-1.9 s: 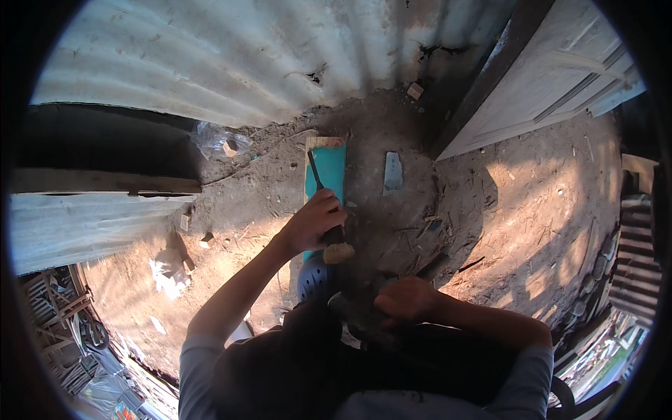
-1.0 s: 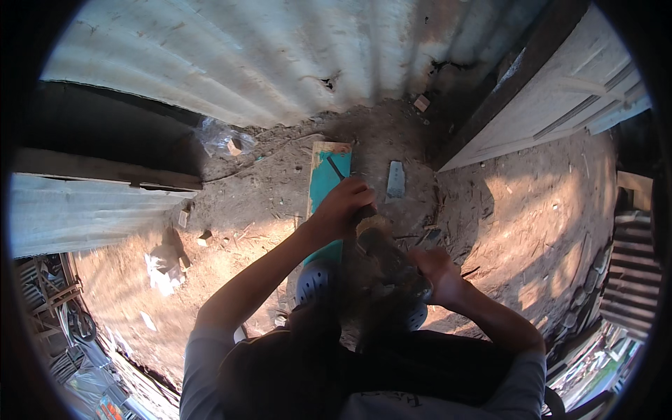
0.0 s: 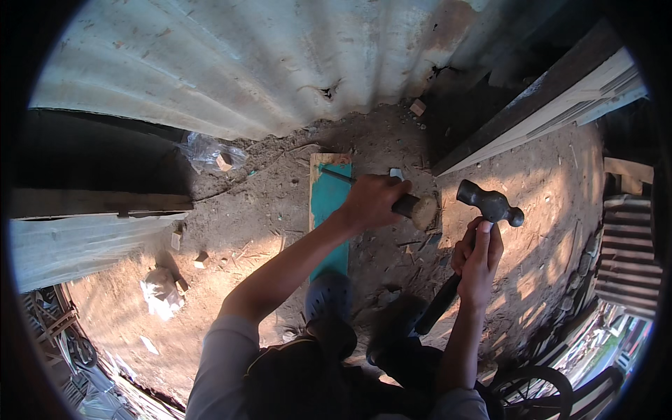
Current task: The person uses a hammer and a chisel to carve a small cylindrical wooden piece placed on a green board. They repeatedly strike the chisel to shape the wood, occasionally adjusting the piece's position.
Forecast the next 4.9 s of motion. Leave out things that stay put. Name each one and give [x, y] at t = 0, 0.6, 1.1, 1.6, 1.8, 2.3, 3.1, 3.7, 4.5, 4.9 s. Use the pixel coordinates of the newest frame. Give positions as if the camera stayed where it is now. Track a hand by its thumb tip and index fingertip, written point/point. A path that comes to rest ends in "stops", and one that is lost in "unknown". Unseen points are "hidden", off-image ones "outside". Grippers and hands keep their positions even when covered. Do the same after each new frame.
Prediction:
wooden-handled chisel: [382, 195] [389, 192] [384, 199] [382, 199] [384, 200] [373, 199] [368, 205] [370, 200] [356, 215] [359, 211]
ball-peen hammer: [475, 241] [477, 265] [449, 260] [461, 267] [477, 290] [440, 260] [443, 263] [461, 282] [463, 269] [465, 265]
left hand: [399, 209]/[406, 187] [402, 208]/[403, 190] [402, 210]/[401, 196] [399, 212]/[398, 196] [395, 218]/[399, 195] [392, 211]/[391, 197] [385, 216]/[386, 203] [384, 220]/[386, 197] [366, 236]/[374, 219] [372, 228]/[380, 209]
right hand: [488, 219]/[470, 229] [493, 248]/[475, 248] [472, 256]/[456, 264] [472, 257]/[457, 266] [500, 267]/[481, 271] [453, 257]/[441, 264] [449, 263]/[440, 260] [472, 263]/[457, 266] [475, 257]/[458, 268] [474, 253]/[459, 263]

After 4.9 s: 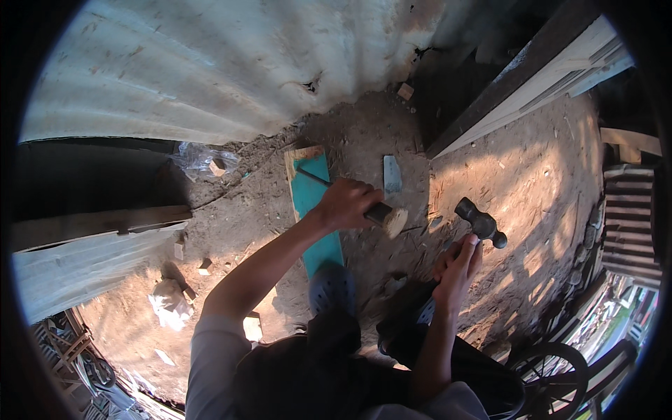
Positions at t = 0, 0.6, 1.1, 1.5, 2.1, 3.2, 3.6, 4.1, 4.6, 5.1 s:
wooden-handled chisel: [356, 202] [362, 198] [363, 188] [362, 188] [356, 188] [347, 214] [331, 223] [355, 202] [354, 226] [336, 215]
ball-peen hammer: [467, 248] [469, 247] [468, 261] [446, 252] [462, 253] [439, 246] [439, 227] [468, 212] [455, 213] [426, 213]
left hand: [371, 217]/[377, 198] [375, 211]/[384, 194] [377, 205]/[382, 182] [374, 206]/[381, 183] [370, 207]/[375, 190] [362, 243]/[369, 227] [355, 252]/[357, 231] [432, 239]/[431, 217] [385, 253]/[397, 225] [359, 237]/[373, 214]
right hand: [476, 235]/[461, 246] [477, 236]/[461, 246] [471, 239]/[457, 242] [454, 241]/[441, 250] [475, 239]/[457, 248] [468, 213]/[449, 220] [465, 186]/[453, 186] [475, 164]/[476, 154] [459, 178]/[457, 166] [418, 190]/[424, 201]

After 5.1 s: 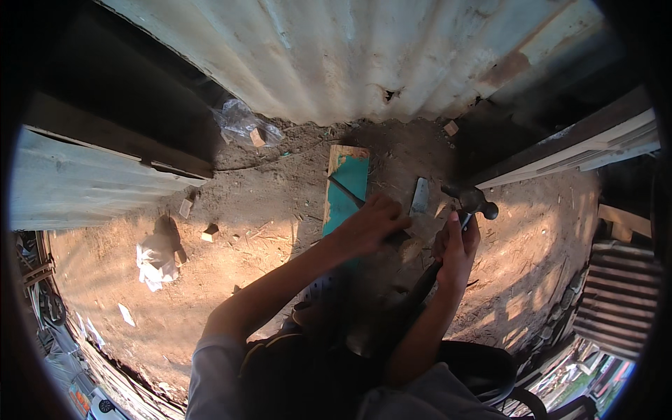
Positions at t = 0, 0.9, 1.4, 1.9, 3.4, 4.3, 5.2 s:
wooden-handled chisel: [373, 215] [357, 216] [341, 220] [342, 226] [327, 224] [329, 227] [339, 225]
ball-peen hammer: [457, 231] [459, 214] [496, 201] [441, 298] [433, 290] [432, 291] [406, 305]
left hand: [388, 241]/[408, 223] [369, 232]/[375, 215] [360, 239]/[352, 228] [357, 237]/[355, 233] [337, 242]/[338, 234] [338, 244]/[341, 236] [346, 239]/[350, 231]
right hand: [456, 211]/[457, 221] [462, 190]/[452, 200] [475, 219]/[472, 205] [416, 312]/[414, 292] [407, 307]/[404, 287] [402, 308]/[401, 291] [375, 328]/[383, 314]

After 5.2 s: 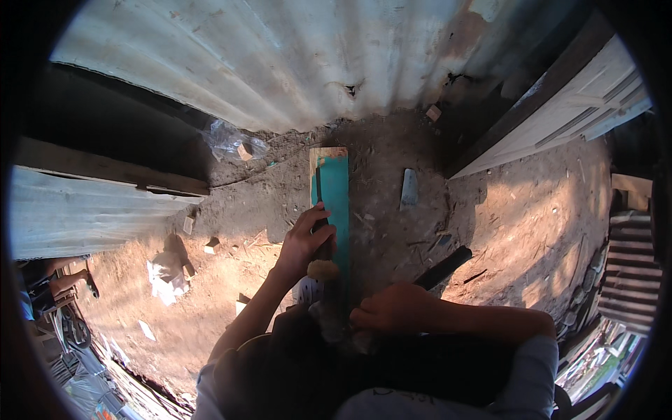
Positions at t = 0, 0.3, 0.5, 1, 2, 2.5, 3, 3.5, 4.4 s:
wooden-handled chisel: [321, 227] [322, 230] [321, 229] [322, 229] [322, 227] [323, 230] [326, 230] [323, 227] [334, 219]
ball-peen hammer: [391, 302] [384, 303] [392, 302] [391, 296] [395, 300] [389, 299] [394, 298] [388, 293] [408, 281]
right hand: [359, 328]/[367, 313] [360, 321]/[366, 310] [363, 325]/[366, 316] [363, 325]/[368, 312] [365, 322]/[375, 310] [367, 318]/[374, 306] [371, 311]/[371, 302] [365, 316]/[370, 305] [389, 296]/[390, 278]

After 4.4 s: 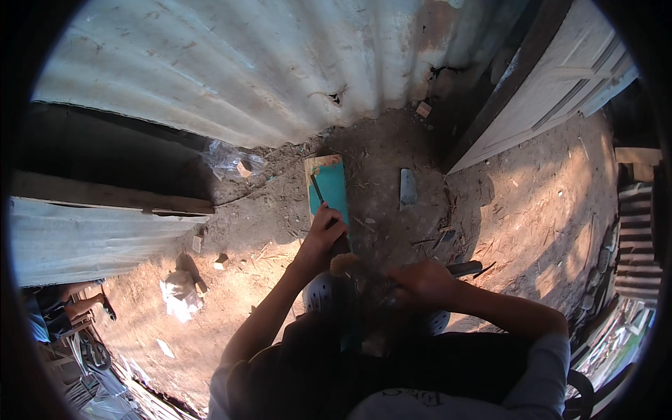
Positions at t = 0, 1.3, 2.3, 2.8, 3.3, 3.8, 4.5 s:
wooden-handled chisel: [333, 227] [329, 224] [332, 225] [334, 229] [335, 225] [349, 211] [292, 136]
ball-peen hammer: [410, 281] [393, 295] [398, 282] [398, 286] [402, 271] [416, 246] [433, 209]
left hand: [345, 244]/[343, 236] [343, 241]/[340, 233] [346, 248]/[343, 239] [344, 247]/[344, 237] [349, 254]/[354, 246] [362, 229]/[367, 218] [311, 129]/[308, 135]
right hand: [392, 297]/[391, 280] [376, 324]/[386, 306] [382, 318]/[392, 306] [384, 306]/[383, 286] [408, 281]/[395, 256] [409, 264]/[404, 244] [416, 221]/[410, 206]

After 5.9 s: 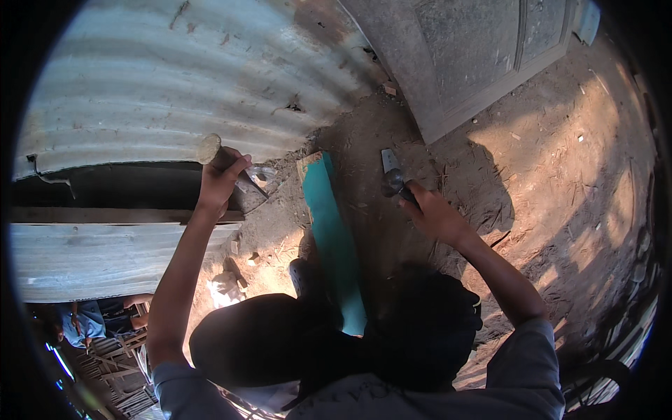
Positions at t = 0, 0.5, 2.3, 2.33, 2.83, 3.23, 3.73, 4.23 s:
wooden-handled chisel: [231, 167] [275, 142] [294, 179] [297, 179] [307, 154] [320, 142] [341, 156] [351, 163]
ball-peen hammer: [405, 193] [494, 242] [371, 162] [373, 165] [381, 177] [385, 182] [428, 195] [450, 201]
left hand: [249, 157]/[243, 157] [285, 129]/[281, 140] [312, 177]/[307, 178] [313, 178]/[308, 179] [327, 160]/[319, 164] [342, 147]/[332, 151] [364, 150]/[354, 155] [379, 166]/[364, 158]
right hand: [406, 203]/[409, 188] [488, 248]/[493, 236] [342, 156]/[353, 160] [344, 159]/[354, 163] [349, 176]/[357, 173] [359, 180]/[366, 174] [409, 171]/[418, 170] [435, 189]/[444, 180]

